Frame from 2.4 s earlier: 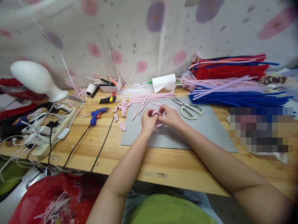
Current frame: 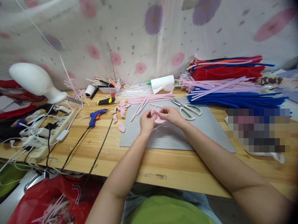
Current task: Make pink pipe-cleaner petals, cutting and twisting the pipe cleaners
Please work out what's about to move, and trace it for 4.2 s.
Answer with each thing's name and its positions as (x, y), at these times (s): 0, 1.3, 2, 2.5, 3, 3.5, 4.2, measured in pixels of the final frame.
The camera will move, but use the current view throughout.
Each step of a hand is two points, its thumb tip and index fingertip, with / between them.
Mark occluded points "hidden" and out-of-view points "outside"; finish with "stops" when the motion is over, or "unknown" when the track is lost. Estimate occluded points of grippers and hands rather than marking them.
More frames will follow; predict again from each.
pink pipe-cleaner petal: (157, 117) (157, 118) (158, 117) (159, 115) (158, 115) (157, 108) (156, 111)
right hand: (157, 114)/(160, 116) (158, 114)/(158, 114) (158, 115)/(160, 114) (157, 114)/(160, 116) (158, 113)/(160, 114) (160, 108)/(162, 104) (157, 114)/(160, 109)

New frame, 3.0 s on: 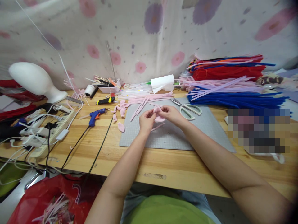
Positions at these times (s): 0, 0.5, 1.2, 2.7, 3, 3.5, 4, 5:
pink pipe-cleaner petal: (158, 114) (157, 108) (156, 110) (155, 113) stops
left hand: (157, 112)/(155, 109) (155, 111)/(152, 111) (155, 113)/(153, 114) (156, 115)/(155, 115) (156, 115)/(154, 114) (157, 114)/(156, 115) stops
right hand: (157, 113)/(160, 114) (160, 108)/(162, 104) (156, 113)/(160, 108) stops

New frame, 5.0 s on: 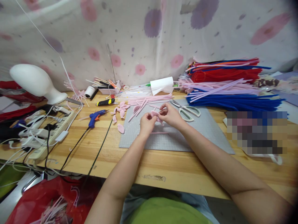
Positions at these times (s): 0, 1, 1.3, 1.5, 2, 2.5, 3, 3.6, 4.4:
pink pipe-cleaner petal: (155, 115) (151, 113) (152, 110) (144, 104) (134, 106) (125, 107) stops
white-handled scissors: (184, 111) (184, 111) (184, 111) (184, 111) (184, 111) (184, 111) (184, 111) (183, 110) (173, 106)
short pink pipe cleaner: (158, 133) (158, 133) (158, 133) (158, 133) (158, 133) (152, 133) (155, 131) stops
short pink pipe cleaner: hidden hidden hidden (148, 115) (148, 115) (150, 114) (156, 124) (156, 127) (156, 127)
short pink pipe cleaner: hidden hidden hidden (160, 108) (160, 108) (160, 108) (159, 109) (147, 109) (147, 110)
left hand: (156, 117)/(155, 117) (152, 111)/(151, 111) (154, 107)/(153, 108) (147, 101)/(145, 101) (132, 100)/(130, 93) (146, 115)/(145, 113) (149, 120)/(151, 116) (146, 116)/(148, 113) (145, 112)/(147, 114)
right hand: (158, 116)/(160, 111) (155, 116)/(156, 113) (155, 116)/(156, 118) (157, 117)/(157, 118) (168, 113)/(166, 113) (161, 135)/(161, 130) (170, 109)/(170, 110) (184, 109)/(187, 105) (172, 107)/(172, 110)

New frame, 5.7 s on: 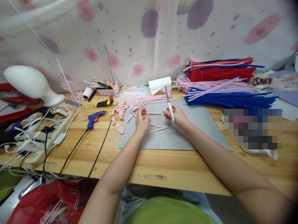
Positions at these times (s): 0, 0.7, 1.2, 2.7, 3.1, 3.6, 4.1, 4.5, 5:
white-handled scissors: (170, 107) (175, 106) (175, 107) (162, 119) (164, 116) (167, 112) (167, 112) (169, 110) (176, 106)
short pink pipe cleaner: (154, 114) (152, 125) (154, 121) stops
bent pink pipe cleaner: hidden hidden (148, 114) (148, 110) (154, 111) (156, 113) (159, 115) (158, 114) (150, 110)
left hand: (147, 114)/(146, 109) (146, 121)/(151, 119) (145, 116)/(145, 116) (148, 115)/(148, 112) (156, 116)/(157, 119) (153, 117)/(154, 120) (156, 121)/(158, 122) (155, 118)/(156, 121) (149, 116)/(150, 119)
right hand: (161, 112)/(168, 110) (172, 105)/(170, 109) (175, 104)/(168, 109) (167, 111)/(157, 128) (172, 106)/(157, 123) (175, 102)/(160, 115) (177, 102)/(163, 116) (172, 104)/(166, 115) (170, 107)/(172, 110)

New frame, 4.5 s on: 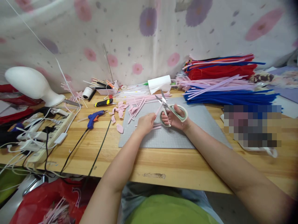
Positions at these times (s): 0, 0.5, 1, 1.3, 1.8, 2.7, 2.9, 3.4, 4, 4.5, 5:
white-handled scissors: (168, 109) (175, 105) (177, 106) (178, 105) (179, 105) (179, 106) (179, 105) (179, 103) (167, 110) (165, 114) (167, 111)
bent pink pipe cleaner: (157, 113) (150, 109) (152, 114) stops
pair of pink pipe cleaners: (139, 108) (139, 108) (139, 108) (139, 108) (141, 104) (159, 109) (159, 109) (153, 106) (149, 114) (147, 109) (156, 112)
left hand: (154, 117)/(155, 120) (148, 116)/(149, 118) (140, 114)/(141, 109) (135, 110)/(134, 104) (136, 102)/(137, 102) (131, 96)/(134, 94) (133, 97)/(132, 89) (156, 102)/(153, 102) (153, 110)/(152, 111) (149, 106)/(149, 109) (160, 110)/(157, 116)
right hand: (171, 103)/(165, 114) (169, 106)/(171, 109) (177, 109)/(179, 107) (179, 109)/(182, 107) (179, 109)/(182, 106) (179, 110)/(182, 108) (179, 109)/(182, 108) (179, 107)/(181, 105) (174, 102)/(161, 116) (173, 103)/(159, 121) (177, 100)/(158, 116)

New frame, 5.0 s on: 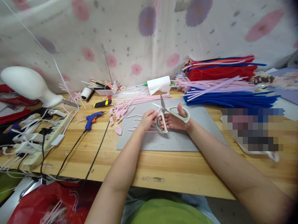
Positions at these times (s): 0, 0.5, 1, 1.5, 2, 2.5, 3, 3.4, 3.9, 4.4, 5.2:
white-handled scissors: (166, 113) (166, 112) (165, 111) (178, 105) (182, 104) (177, 107) (177, 108) (175, 109) (179, 111) stops
short pink pipe cleaner: (150, 131) (150, 131) (150, 131) (150, 131) (149, 120) stops
short pink pipe cleaner: (151, 127) (151, 127) (151, 127) (151, 127) (150, 118) stops
short pink pipe cleaner: (153, 123) (153, 123) (153, 123) (153, 123) (152, 120) (157, 117) (157, 117) (157, 117) hidden hidden hidden
bent pink pipe cleaner: (134, 116) (134, 116) (134, 116) (147, 116) (148, 116) (151, 114) stops
pair of pink pipe cleaners: (156, 114) (157, 112) (155, 112) (149, 118) (150, 117) (153, 115) stops
small bunch of pink pipe cleaners: (127, 113) (127, 113) (127, 113) (127, 113) (127, 113) (130, 110) (129, 110) (137, 107) (157, 103) (155, 105) (134, 109)
left hand: (160, 112)/(156, 118) (158, 112)/(155, 117) (155, 112)/(153, 117) (146, 120)/(148, 115) (144, 120)/(146, 116) (136, 106)/(136, 103) (129, 112)/(129, 112) (136, 102)/(136, 102) (154, 100)/(153, 98) (162, 111)/(160, 113) (137, 108)/(137, 110)
right hand: (176, 102)/(158, 117) (177, 101)/(161, 116) (164, 114)/(163, 118) (180, 109)/(181, 108) (184, 108)/(183, 104) (182, 110)/(180, 107) (180, 111)/(178, 108) (178, 110)/(178, 107) (155, 118)/(155, 121) (155, 119)/(158, 122) (160, 111)/(161, 115)

